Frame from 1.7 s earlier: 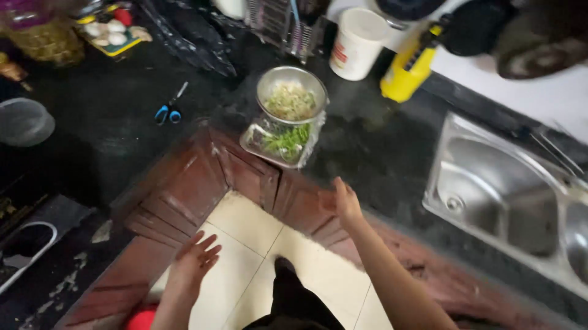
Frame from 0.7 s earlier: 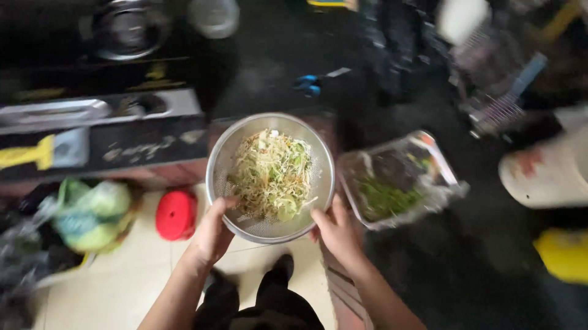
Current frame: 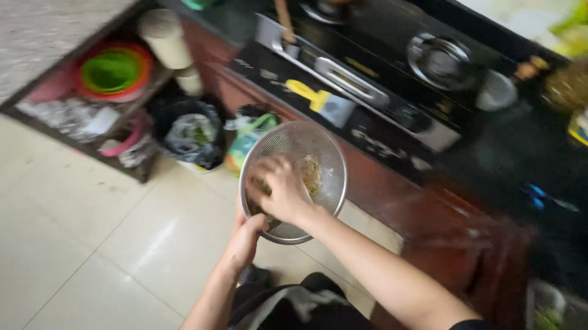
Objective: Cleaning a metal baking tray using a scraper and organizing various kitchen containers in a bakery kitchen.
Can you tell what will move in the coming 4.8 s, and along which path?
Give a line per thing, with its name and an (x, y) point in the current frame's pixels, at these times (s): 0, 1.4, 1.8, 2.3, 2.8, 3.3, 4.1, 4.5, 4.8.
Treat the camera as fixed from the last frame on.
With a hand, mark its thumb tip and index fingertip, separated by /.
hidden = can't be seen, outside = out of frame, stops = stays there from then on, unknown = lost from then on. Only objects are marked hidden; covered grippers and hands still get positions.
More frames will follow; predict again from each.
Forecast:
round steel mesh colander: (294, 182) (164, 118) (196, 127) (203, 144) (136, 113) (220, 167) (396, 238) (463, 181) (504, 171)
shredded vegetable scraps: (289, 182) hidden hidden (185, 135) stops
left hand: (265, 222)/(260, 189) (149, 140)/(129, 123) (153, 164)/(151, 157) (156, 192)/(155, 186) (98, 114)/(124, 130) (183, 170)/(190, 172) (362, 241)/(360, 244) (444, 203)/(447, 202) (488, 192)/(491, 194)
right hand: (253, 189)/(252, 176) (182, 112)/(184, 121) (219, 121)/(211, 122) (225, 134)/(222, 138) (141, 141)/(139, 139) (207, 200)/(214, 187) outside outside outside

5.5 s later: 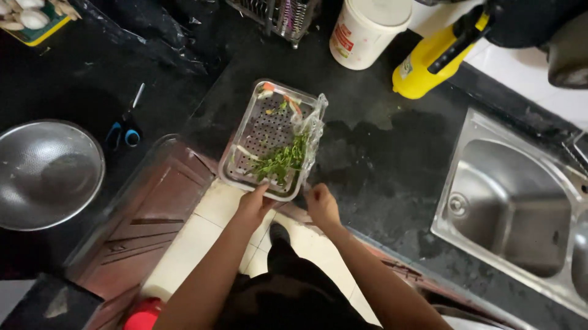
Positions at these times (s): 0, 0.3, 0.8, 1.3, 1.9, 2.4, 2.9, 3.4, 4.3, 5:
perforated rectangular steel tray: (270, 139) (283, 146) (209, 235) outside outside outside outside outside outside outside
green herb scraps: (280, 161) (291, 165) (234, 243) outside outside outside outside outside hidden outside
clear plastic wrap: (313, 138) (333, 136) (263, 191) outside outside outside outside outside outside outside
left hand: (267, 183)/(272, 183) (272, 189)/(276, 190) (216, 296)/(220, 283) outside outside outside outside outside outside outside
right hand: (309, 190)/(315, 192) (370, 141)/(368, 141) (260, 181)/(260, 171) outside unknown

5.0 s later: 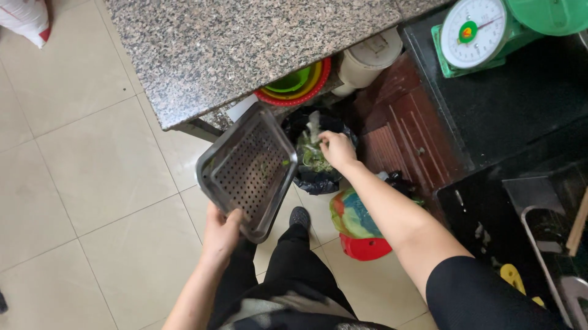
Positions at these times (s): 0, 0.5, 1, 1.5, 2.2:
perforated rectangular steel tray: (248, 171) (273, 178) outside outside outside
left hand: (239, 211)/(231, 192) (236, 216)/(241, 219) outside/(385, 315) outside outside
right hand: (317, 145)/(319, 137) (360, 180)/(357, 177) outside outside outside

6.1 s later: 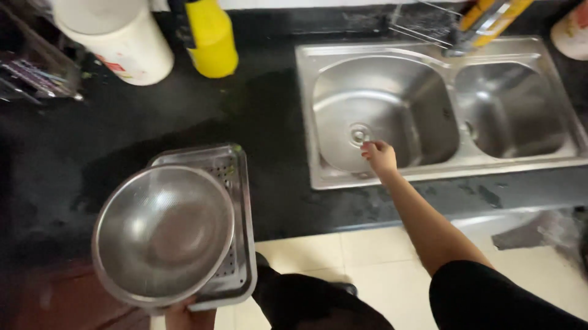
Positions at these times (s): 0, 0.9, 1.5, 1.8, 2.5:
round steel mesh colander: hidden (225, 202) (257, 186) (255, 189) (258, 196)
perforated rectangular steel tray: hidden (247, 216) (282, 186) (278, 190) (277, 199)
round metal sink drain strainer: (359, 135) (359, 135) (353, 152) (356, 140) (283, 70)
right hand: (368, 144)/(363, 144) (351, 179)/(348, 176) (353, 157)/(349, 148) (354, 139)/(362, 130) (290, 81)/(289, 67)

